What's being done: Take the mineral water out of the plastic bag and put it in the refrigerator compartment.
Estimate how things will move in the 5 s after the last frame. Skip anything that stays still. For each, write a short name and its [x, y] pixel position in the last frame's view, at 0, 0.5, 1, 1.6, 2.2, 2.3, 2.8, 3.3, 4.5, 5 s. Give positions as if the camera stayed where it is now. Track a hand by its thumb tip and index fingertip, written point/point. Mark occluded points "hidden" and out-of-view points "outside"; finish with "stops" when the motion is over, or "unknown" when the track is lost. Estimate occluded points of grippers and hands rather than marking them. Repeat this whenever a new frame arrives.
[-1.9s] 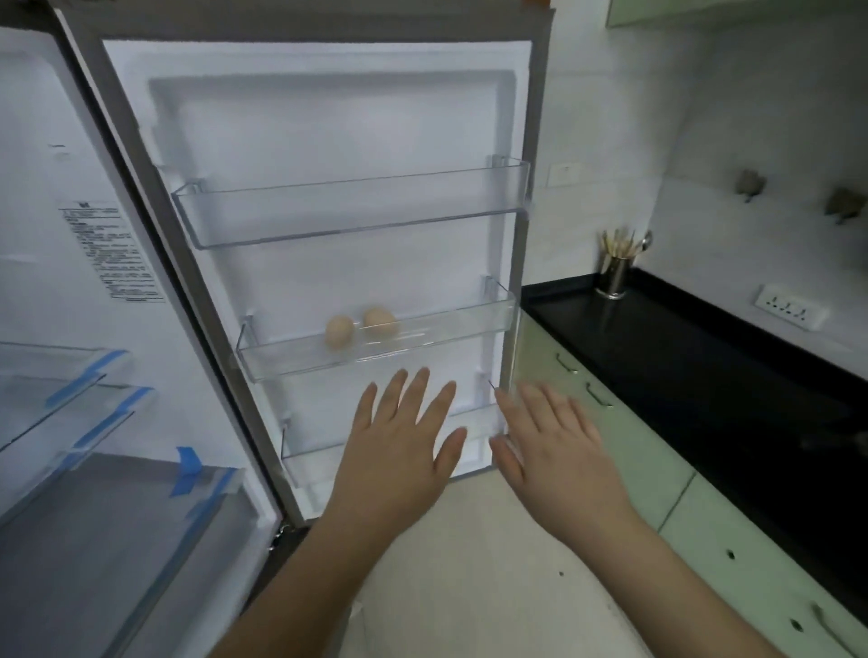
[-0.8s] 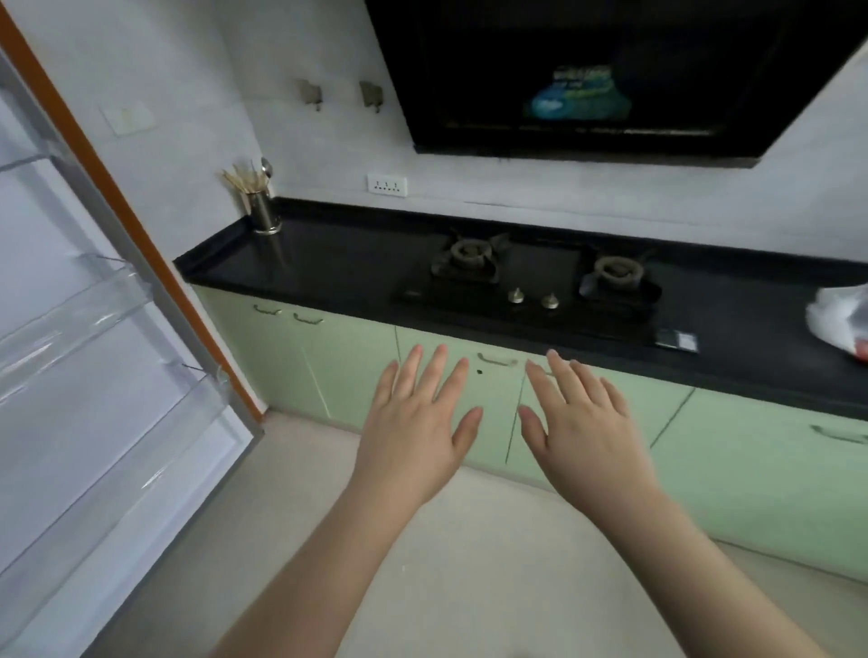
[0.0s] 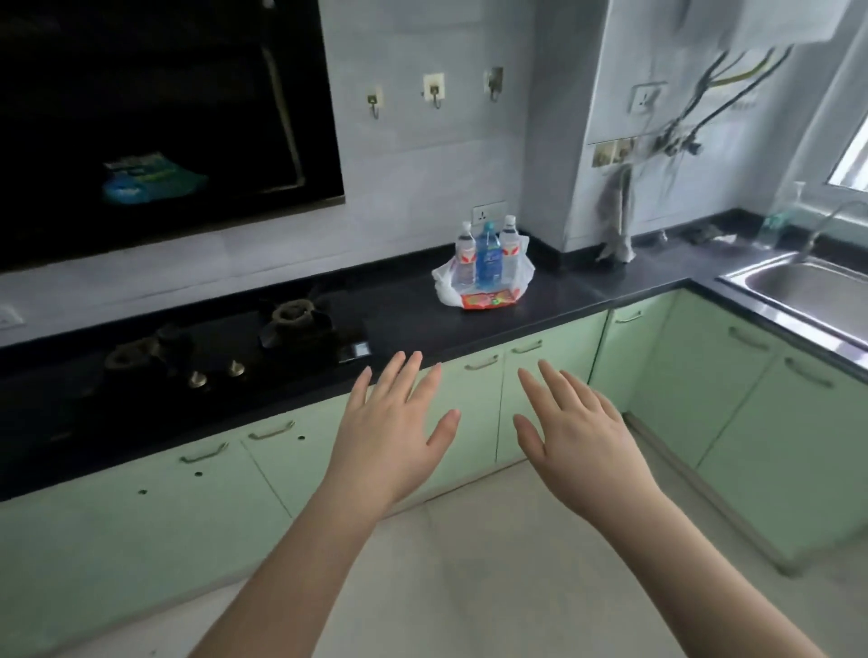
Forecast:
left hand: [454, 408]/[440, 357] [519, 353]/[505, 317] [478, 296]/[471, 272] [508, 270]/[497, 256] [499, 263]/[490, 250] [493, 263]/[485, 250] [478, 269]/[474, 256] [478, 272]/[471, 272] [481, 264]/[466, 261] [476, 254]/[465, 248]
right hand: [520, 416]/[527, 372] [551, 365]/[557, 342] [509, 304]/[519, 291] [533, 269]/[538, 264] [517, 257]/[517, 242] [512, 257]/[512, 242] [495, 259]/[498, 242] [495, 270]/[498, 262] [503, 255]/[511, 247] [504, 252]/[512, 248]

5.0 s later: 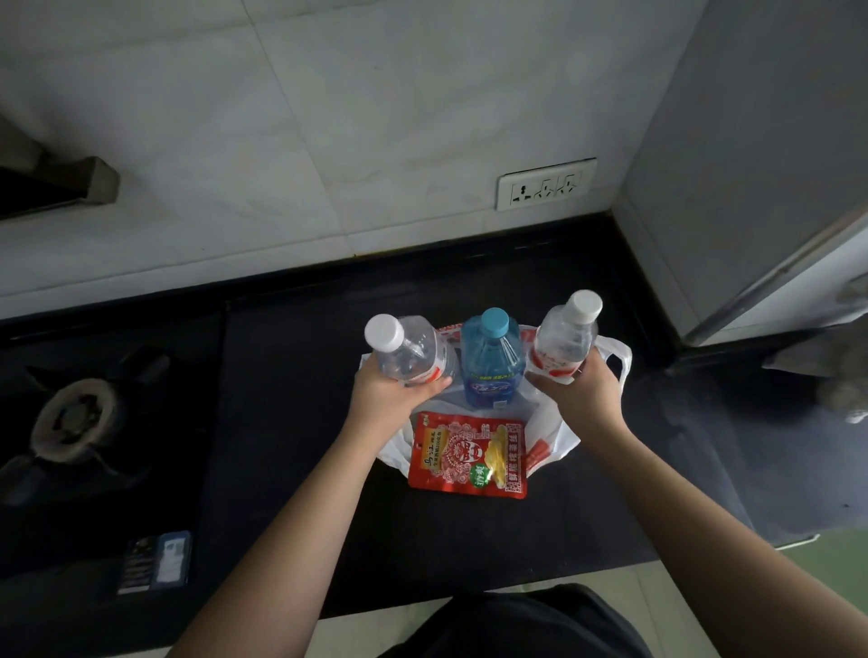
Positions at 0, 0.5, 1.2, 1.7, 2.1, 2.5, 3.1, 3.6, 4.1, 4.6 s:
clear mineral water bottle with red and white label: [411, 351] [378, 352] [268, 392] [142, 453] outside outside hidden hidden hidden hidden
clear mineral water bottle with red and white label: [563, 341] [566, 354] [535, 385] [388, 448] [319, 456] [275, 520] hidden hidden hidden hidden
left hand: [445, 383]/[424, 351] [426, 382]/[399, 339] [263, 416]/[357, 369] [87, 507]/[276, 417] outside/[160, 477] outside/[67, 640] unknown
right hand: [525, 370]/[554, 347] [550, 374]/[543, 366] [547, 421]/[485, 380] [425, 469]/[352, 440] [343, 522]/[279, 461] [286, 556]/[240, 543] unknown

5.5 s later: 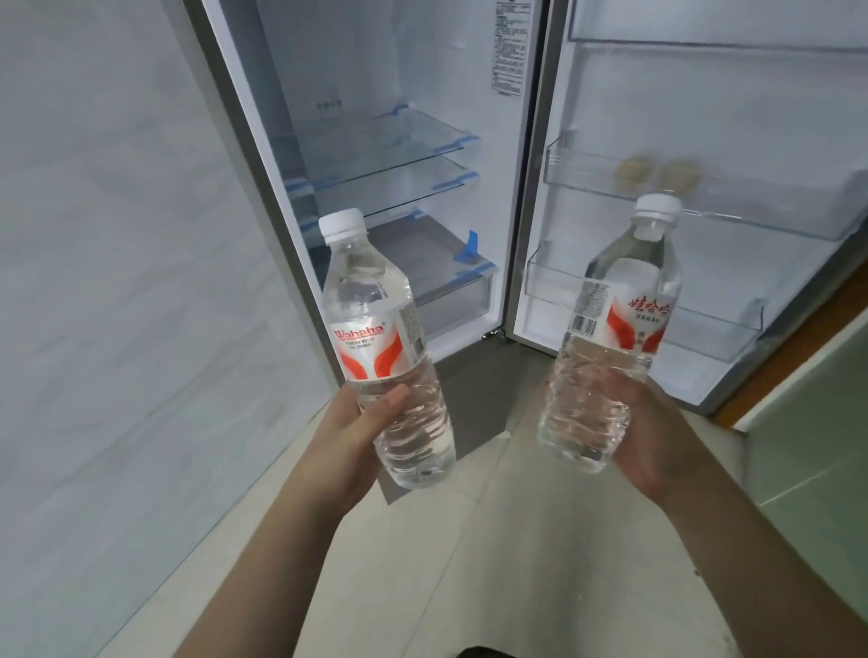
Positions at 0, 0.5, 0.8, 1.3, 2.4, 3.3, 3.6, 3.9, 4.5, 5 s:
clear mineral water bottle with red and white label: [384, 353] [436, 241] [427, 214] [359, 165] [325, 81] [314, 81] stops
clear mineral water bottle with red and white label: [617, 334] [603, 219] [568, 186] [480, 120] [385, 53] [371, 70] stops
left hand: [414, 388]/[427, 373] [465, 253]/[447, 264] [461, 222]/[432, 236] [390, 180]/[368, 179] [348, 100]/[327, 97] [342, 96]/[320, 101] [342, 101]/[324, 104] [341, 125]/[322, 125] [361, 177]/[343, 160] [392, 201]/[376, 191]
right hand: [590, 376]/[568, 361] [591, 245]/[564, 250] [560, 210]/[539, 211] [464, 150]/[461, 137] [373, 81]/[380, 70] [362, 95]/[368, 80] [365, 101]/[371, 94] [377, 107]/[384, 106] [394, 157]/[399, 141] [422, 188]/[427, 177]

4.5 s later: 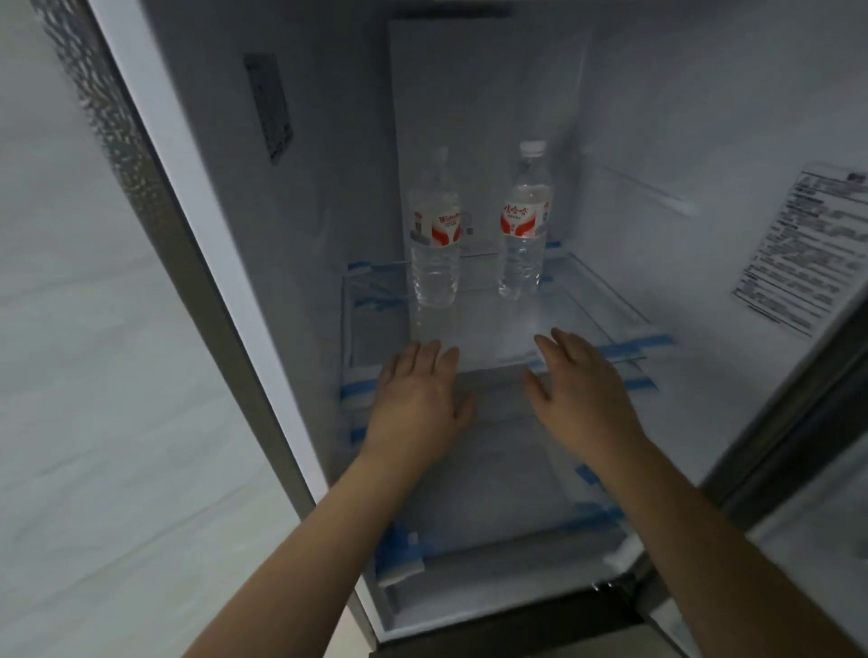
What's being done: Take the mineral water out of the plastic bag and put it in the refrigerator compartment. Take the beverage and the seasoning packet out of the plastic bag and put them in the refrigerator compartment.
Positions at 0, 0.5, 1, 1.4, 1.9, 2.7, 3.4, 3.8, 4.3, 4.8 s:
left hand: [465, 395]/[446, 352] [505, 478]/[483, 426] [716, 635]/[662, 519] outside/[791, 588] outside unknown
right hand: [527, 374]/[542, 340] [568, 473]/[578, 427] [726, 619]/[729, 554] outside outside unknown

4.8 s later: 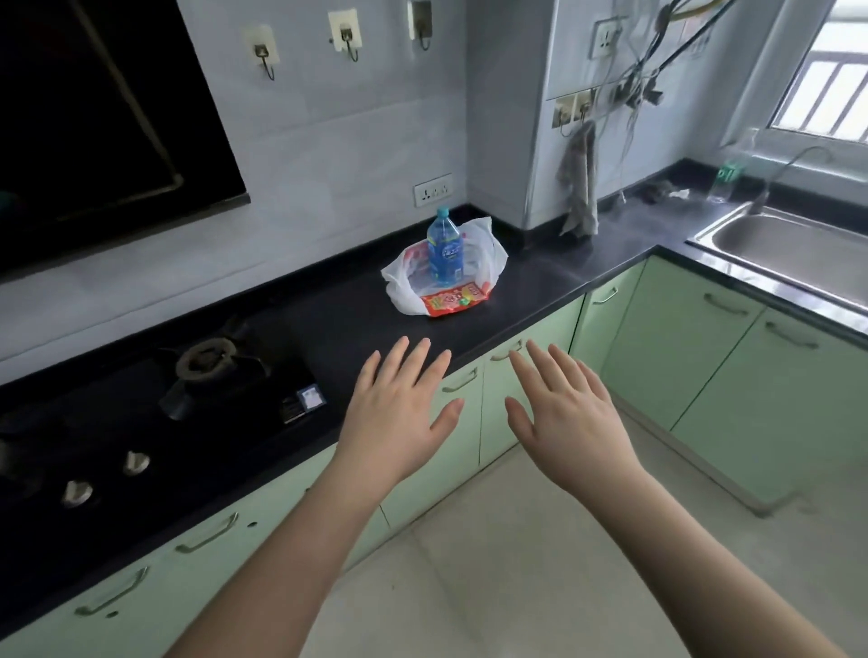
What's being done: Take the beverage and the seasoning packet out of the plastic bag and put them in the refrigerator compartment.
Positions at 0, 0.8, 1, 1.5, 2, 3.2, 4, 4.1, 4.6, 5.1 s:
blue beverage bottle: [445, 248] [445, 248] [445, 248] [445, 248] [445, 248] [444, 248] [436, 254] [435, 254] [419, 221] [396, 225]
red seasoning packet: [453, 300] [453, 300] [453, 300] [453, 300] [453, 300] [453, 300] [460, 286] [462, 279] [455, 268] [472, 269]
left hand: [457, 396]/[443, 348] [448, 303]/[432, 281] [437, 279]/[422, 257] [435, 269]/[424, 250] [458, 253]/[441, 238] [467, 237]/[431, 244] [456, 253]/[423, 252] [452, 254]/[424, 252] [434, 219]/[406, 213] [407, 218]/[384, 218]
right hand: [512, 399]/[519, 356] [492, 306]/[497, 278] [474, 278]/[478, 253] [457, 271]/[460, 248] [471, 265]/[467, 246] [466, 310]/[453, 296] [476, 292]/[462, 280] [477, 284]/[464, 273] [472, 271]/[462, 264] [478, 269]/[476, 275]

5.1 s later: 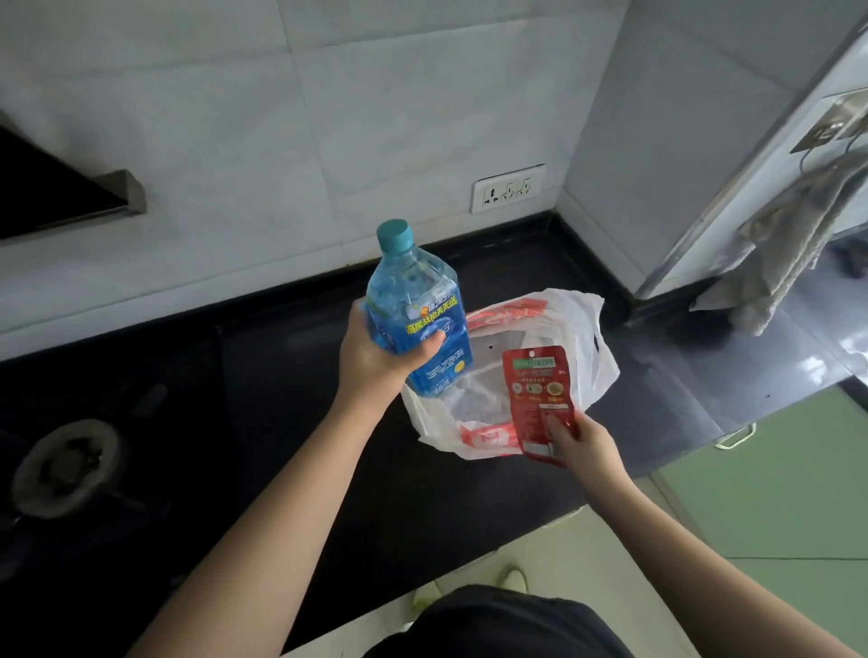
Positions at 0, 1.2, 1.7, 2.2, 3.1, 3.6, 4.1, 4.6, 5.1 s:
blue beverage bottle: [418, 312] [447, 605] outside hidden hidden hidden hidden hidden hidden
red seasoning packet: [540, 403] [601, 485] outside hidden hidden hidden hidden hidden hidden
left hand: [439, 333]/[396, 299] [413, 609]/[456, 575] outside unknown
right hand: [551, 413]/[543, 415] [603, 477]/[590, 450] outside unknown

